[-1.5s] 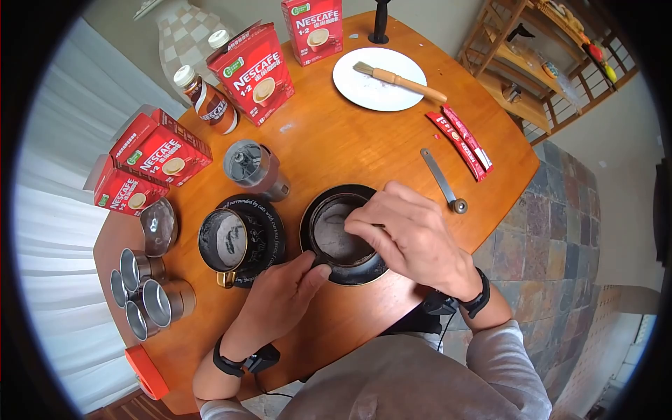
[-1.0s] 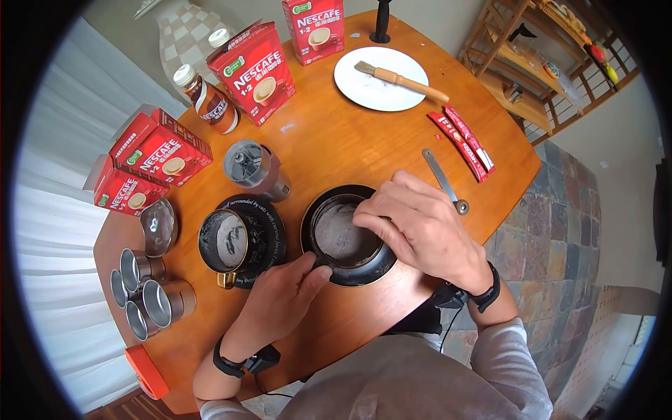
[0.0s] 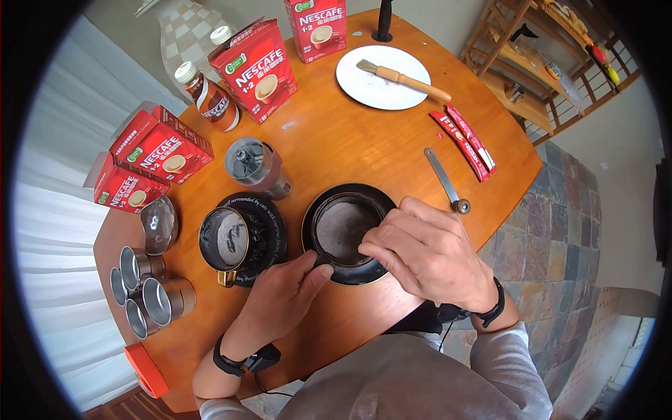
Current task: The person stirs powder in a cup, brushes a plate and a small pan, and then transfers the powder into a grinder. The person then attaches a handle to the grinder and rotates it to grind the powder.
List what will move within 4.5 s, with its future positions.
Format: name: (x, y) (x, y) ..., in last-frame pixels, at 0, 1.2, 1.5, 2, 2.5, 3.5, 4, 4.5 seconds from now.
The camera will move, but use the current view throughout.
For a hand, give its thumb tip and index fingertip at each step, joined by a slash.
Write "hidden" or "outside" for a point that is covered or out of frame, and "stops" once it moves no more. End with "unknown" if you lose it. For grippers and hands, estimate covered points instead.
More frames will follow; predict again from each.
small dark spoon: hidden (364, 234) (362, 234) (358, 238) (350, 247) (358, 227) (355, 224) (346, 233)
right hand: (371, 248)/(384, 245) (369, 236)/(379, 231) (368, 240)/(377, 234) (366, 238)/(383, 234) (355, 241)/(358, 236) (358, 234)/(371, 227) (352, 233)/(356, 222) (362, 249)/(361, 234)

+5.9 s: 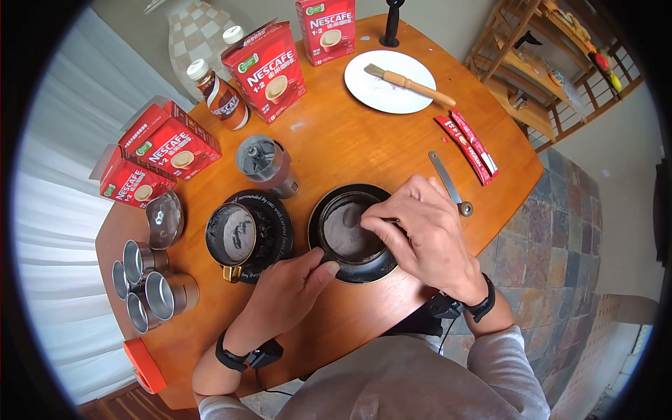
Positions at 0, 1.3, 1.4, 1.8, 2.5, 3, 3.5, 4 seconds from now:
small dark spoon: (359, 218) (360, 220) (359, 217) (355, 243) (356, 244) (354, 244) (354, 242) (345, 243)
right hand: (368, 229)/(370, 221) (371, 233)/(373, 225) (371, 232)/(373, 224) (363, 246)/(364, 241) (360, 242)/(359, 236) (360, 246)/(360, 240) (363, 246)/(363, 239) (362, 256)/(362, 248)

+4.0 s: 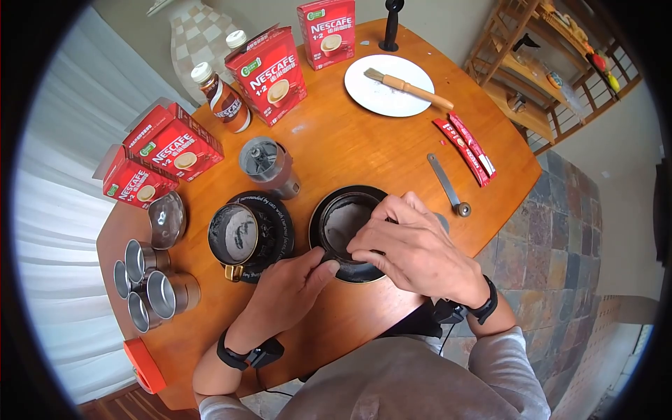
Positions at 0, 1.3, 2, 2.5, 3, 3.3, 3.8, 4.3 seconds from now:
small dark spoon: (345, 241) (359, 216) (352, 225) (350, 240) (353, 228) (355, 221) (356, 218) (365, 224)
right hand: (362, 255)/(361, 247) (371, 227)/(373, 222) (362, 248)/(361, 237) (368, 252)/(367, 244) (370, 244)/(369, 235) (371, 241)/(368, 232) (372, 246)/(364, 233) (385, 248)/(377, 241)

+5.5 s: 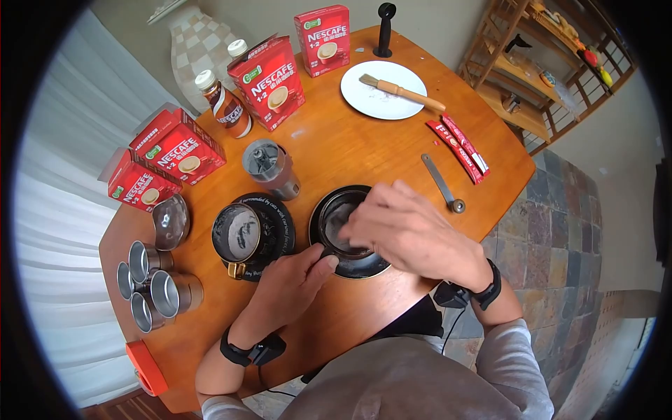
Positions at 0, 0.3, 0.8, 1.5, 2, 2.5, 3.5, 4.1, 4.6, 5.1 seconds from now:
small dark spoon: (344, 226) (362, 219) (365, 228) (362, 246) (354, 232) (340, 231) (358, 225) (351, 220) (354, 207) (357, 193)
left hand: (333, 261)/(317, 271) (330, 261)/(318, 271) (334, 261)/(318, 271) (334, 259)/(319, 270) (332, 258)/(316, 269) (334, 257)/(321, 264) (332, 256)/(321, 266) (332, 257)/(321, 269) (324, 248)/(319, 259) (330, 255)/(315, 262)
right hand: (365, 245)/(360, 241) (378, 234)/(375, 229) (378, 239)/(378, 228) (380, 248)/(377, 240) (369, 235)/(371, 228) (335, 229)/(339, 224) (352, 218)/(361, 213) (348, 211)/(360, 205) (325, 189)/(342, 183) (345, 200)/(348, 195)

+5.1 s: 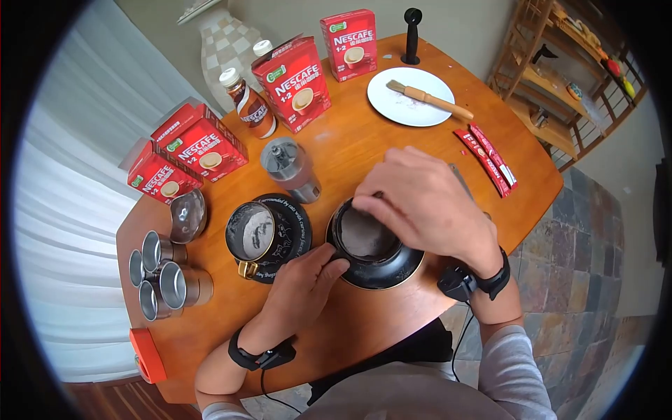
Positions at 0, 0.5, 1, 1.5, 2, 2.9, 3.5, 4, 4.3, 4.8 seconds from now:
small dark spoon: (376, 196) (371, 202) (361, 202) (359, 207) (359, 217) (371, 218) (374, 227) (379, 262) (385, 233) (385, 241)
left hand: (345, 262)/(329, 268) (346, 265)/(330, 269) (345, 264)/(332, 268) (348, 263)/(331, 269) (348, 265)/(331, 271) (352, 271)/(335, 272) (354, 276)/(337, 276) stops
right hand: (362, 204)/(367, 199) (360, 214)/(363, 209) (356, 209)/(363, 203) (359, 210)/(361, 205) (358, 224)/(364, 217) (379, 228)/(388, 222) (394, 251)/(390, 238) (394, 283)/(391, 270) (398, 260)/(395, 247) (400, 269)/(395, 256)

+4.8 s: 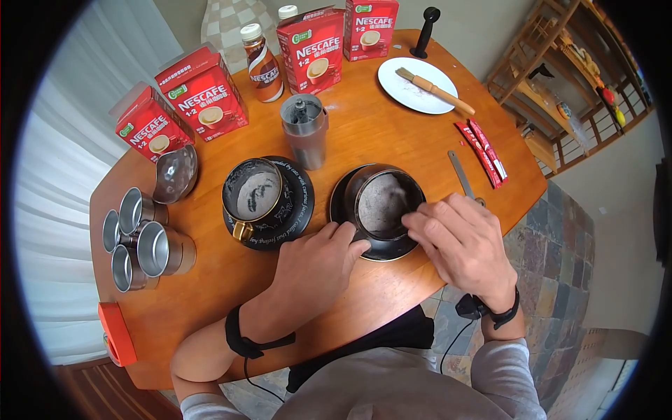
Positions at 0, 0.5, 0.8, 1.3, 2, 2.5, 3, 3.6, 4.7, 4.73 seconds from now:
small dark spoon: (403, 206) (400, 219) (409, 201) (379, 204) (398, 200) (384, 205) (395, 195) (377, 221) (388, 224) (389, 217)
right hand: (414, 236)/(415, 220) (416, 241)/(415, 226) (413, 231)/(415, 211) (396, 243)/(389, 221) (405, 231)/(406, 214) (401, 244)/(396, 226) (403, 233)/(404, 216) (404, 254)/(394, 235) (411, 250)/(404, 234) (411, 248)/(404, 231)

